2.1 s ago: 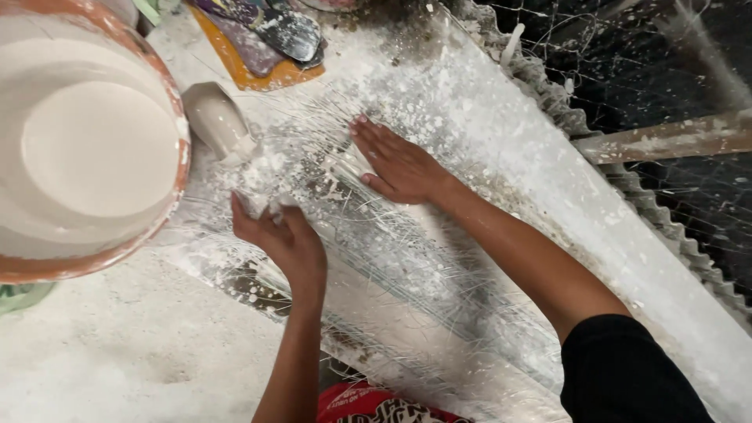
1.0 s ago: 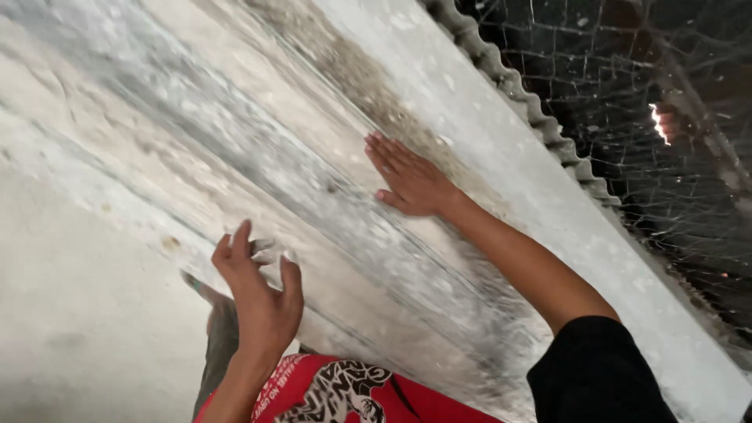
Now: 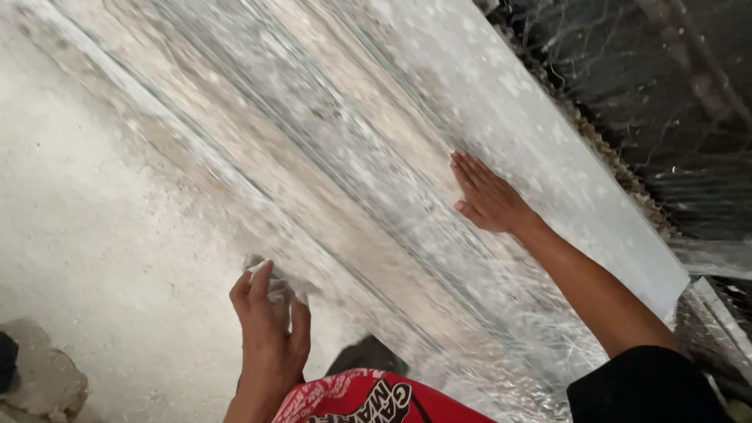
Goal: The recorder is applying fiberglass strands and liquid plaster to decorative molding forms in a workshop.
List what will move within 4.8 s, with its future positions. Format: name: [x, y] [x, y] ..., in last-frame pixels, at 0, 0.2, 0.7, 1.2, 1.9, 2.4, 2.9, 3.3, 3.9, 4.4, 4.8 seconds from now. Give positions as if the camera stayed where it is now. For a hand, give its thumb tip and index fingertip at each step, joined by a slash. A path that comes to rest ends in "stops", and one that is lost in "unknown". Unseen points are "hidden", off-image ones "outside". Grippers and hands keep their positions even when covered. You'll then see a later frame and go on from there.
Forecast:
left hand: [303, 302]/[271, 264] [282, 296]/[245, 258] [272, 292]/[236, 253] [281, 296]/[244, 258] [288, 303]/[255, 264] [304, 318]/[272, 280] [300, 353]/[262, 316] [207, 230]/[168, 186] outside outside outside
right hand: [457, 202]/[454, 159] [439, 194]/[434, 152] [410, 201]/[406, 160] [415, 201]/[420, 161] [365, 164]/[369, 122] [377, 163]/[382, 119] [396, 163]/[404, 121] [306, 57]/[312, 12] outside outside outside

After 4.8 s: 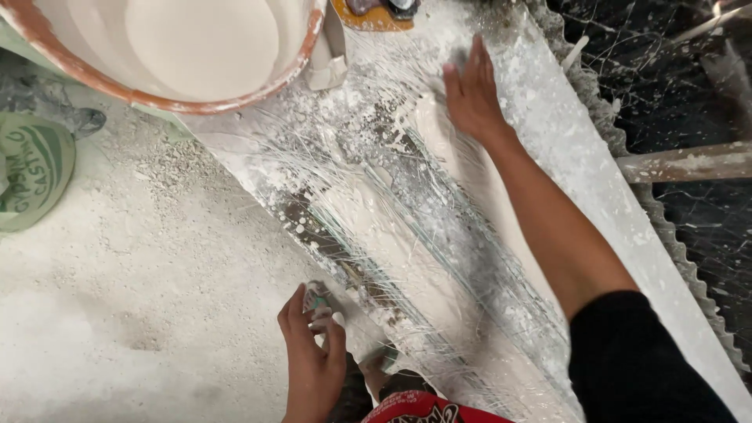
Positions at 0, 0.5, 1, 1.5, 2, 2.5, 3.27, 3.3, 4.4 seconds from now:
left hand: [338, 325]/[304, 289] [344, 312]/[312, 271] [351, 314]/[322, 271] [353, 320]/[323, 277] [353, 344]/[320, 305] outside/[391, 417] outside outside outside
right hand: [449, 69]/[473, 39] [420, 133]/[421, 91] [470, 195]/[474, 150] [350, 223]/[353, 171] [347, 217]/[349, 165] [454, 344]/[449, 294] outside outside outside

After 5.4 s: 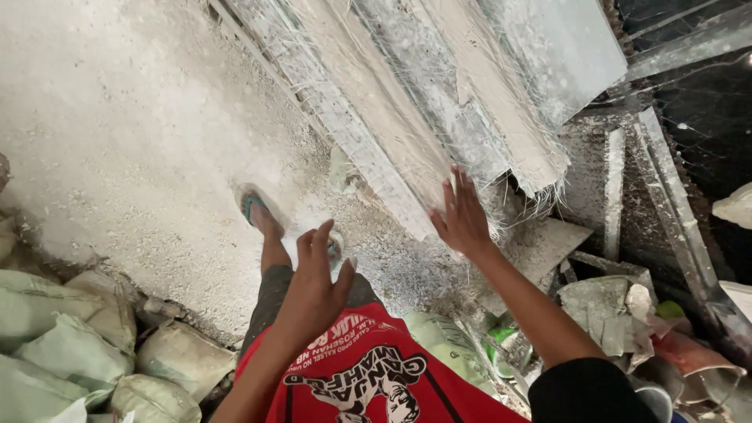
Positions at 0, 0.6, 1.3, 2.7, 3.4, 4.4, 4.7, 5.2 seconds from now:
left hand: [350, 262]/[331, 219] [293, 216]/[271, 172] outside outside unknown
right hand: [431, 207]/[444, 179] [334, 84]/[341, 32] outside outside outside outside outside outside

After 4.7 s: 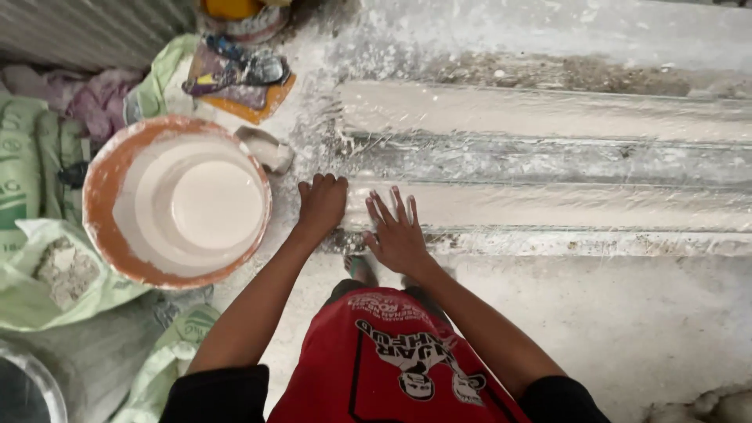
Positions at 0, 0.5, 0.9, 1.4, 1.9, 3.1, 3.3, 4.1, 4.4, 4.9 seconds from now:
left hand: [339, 195]/[341, 191] [329, 183]/[350, 173] [369, 190]/[389, 181] [502, 193]/[514, 188] [599, 192]/[605, 186] outside outside outside outside outside
right hand: [369, 231]/[368, 196] [389, 227]/[400, 194] [447, 227]/[466, 200] [520, 231]/[541, 209] [618, 243]/[639, 228] outside outside outside outside outside

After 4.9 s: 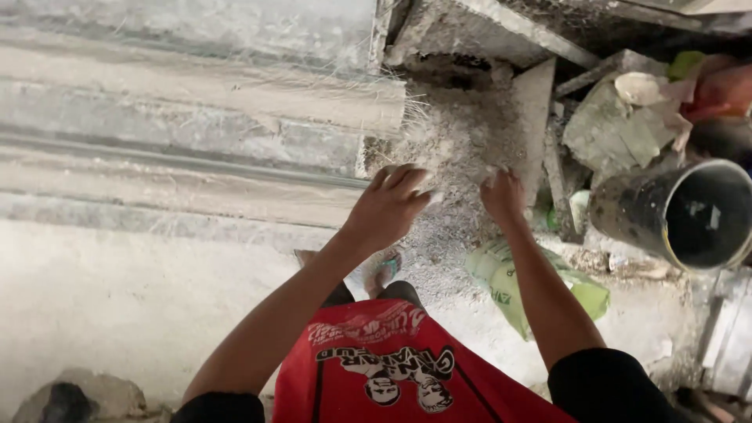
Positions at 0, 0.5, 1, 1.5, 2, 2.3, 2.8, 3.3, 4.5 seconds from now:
tuft of plaster-coated fiberglass strands: [493, 174] [407, 203] [442, 214] [378, 203] [388, 205] [394, 203] [405, 200] hidden hidden
left hand: [416, 192]/[430, 192] [403, 232]/[402, 223] [409, 214]/[408, 215] [366, 208]/[360, 207] [392, 235]/[382, 220] [391, 237]/[379, 223] [373, 247]/[373, 236] [342, 244]/[340, 240] [80, 198]/[82, 195]
right hand: [479, 181]/[489, 182] [405, 198]/[403, 200] [446, 211]/[442, 213] [388, 216]/[381, 197] [388, 208]/[398, 196] [386, 207]/[407, 193] [391, 211]/[402, 202] [358, 223]/[334, 198] [72, 188]/[25, 158]

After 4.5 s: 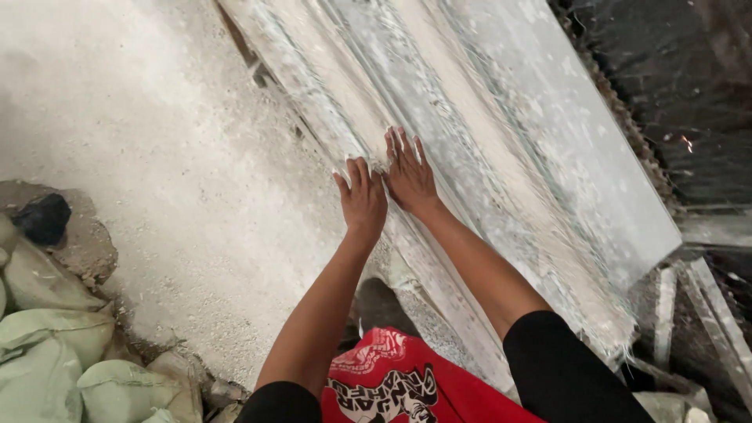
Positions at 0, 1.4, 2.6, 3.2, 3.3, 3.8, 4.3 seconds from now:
left hand: [377, 181]/[372, 174] outside outside outside outside outside outside
right hand: [383, 172]/[388, 133] outside outside outside outside outside outside

